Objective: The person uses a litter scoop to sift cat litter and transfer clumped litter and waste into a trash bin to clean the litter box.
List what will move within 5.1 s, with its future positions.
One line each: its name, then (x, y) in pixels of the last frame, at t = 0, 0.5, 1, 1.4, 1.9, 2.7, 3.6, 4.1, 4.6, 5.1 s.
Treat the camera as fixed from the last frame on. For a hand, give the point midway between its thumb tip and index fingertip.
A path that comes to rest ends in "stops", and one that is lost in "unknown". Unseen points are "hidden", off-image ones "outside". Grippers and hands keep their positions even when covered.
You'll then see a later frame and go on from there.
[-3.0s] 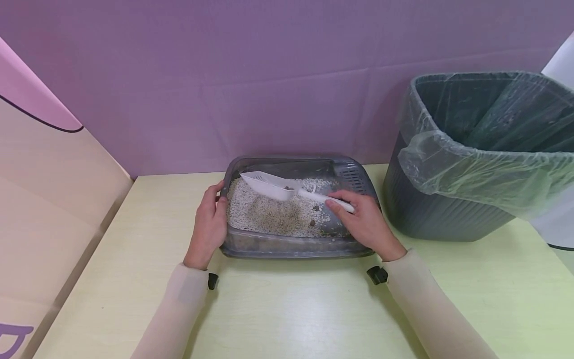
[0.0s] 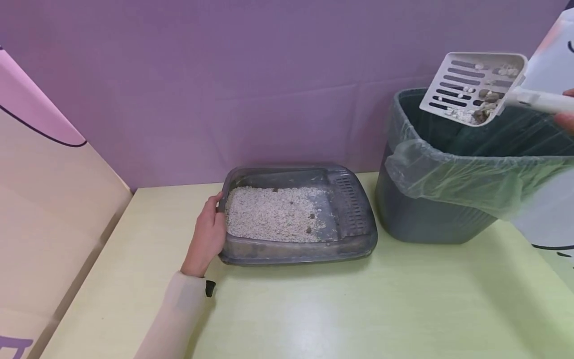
white slotted litter scoop: hidden hidden (343, 178) (330, 205) (320, 214) (279, 229) (264, 220) (282, 197) (285, 188) (289, 183)

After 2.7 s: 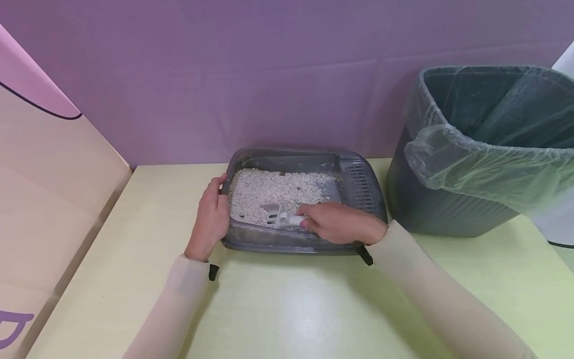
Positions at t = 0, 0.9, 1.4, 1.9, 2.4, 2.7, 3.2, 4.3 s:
white slotted litter scoop: (284, 216) (269, 206) (289, 183) (292, 173) (297, 168) (297, 170) (297, 175) (302, 176)
right hand: (310, 222) (309, 210) (331, 200) (335, 194) (338, 192) (338, 192) (337, 193) (345, 192)

